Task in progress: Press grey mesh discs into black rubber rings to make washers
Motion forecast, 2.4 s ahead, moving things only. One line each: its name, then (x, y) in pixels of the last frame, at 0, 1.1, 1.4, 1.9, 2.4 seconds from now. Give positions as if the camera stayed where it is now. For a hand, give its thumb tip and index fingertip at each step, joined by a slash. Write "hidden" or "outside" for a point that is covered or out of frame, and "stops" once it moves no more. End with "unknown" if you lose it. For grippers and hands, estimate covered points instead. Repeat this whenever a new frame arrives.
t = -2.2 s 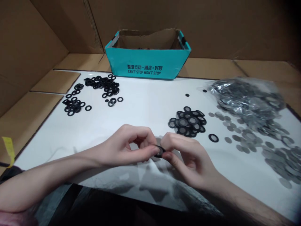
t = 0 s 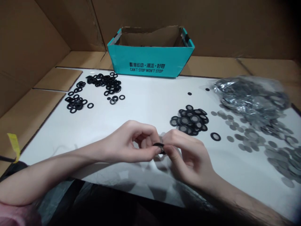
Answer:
black rubber ring with grey mesh disc: (159, 148) (160, 143) (161, 140) (159, 143) (165, 141)
left hand: (163, 153)/(155, 154) (161, 147)/(156, 148) (163, 145)/(160, 145) (161, 147)/(156, 148) (172, 153)/(165, 137)
right hand: (164, 145)/(167, 157) (164, 145)/(164, 152) (167, 140)/(166, 151) (166, 141)/(165, 149) (166, 133)/(166, 150)

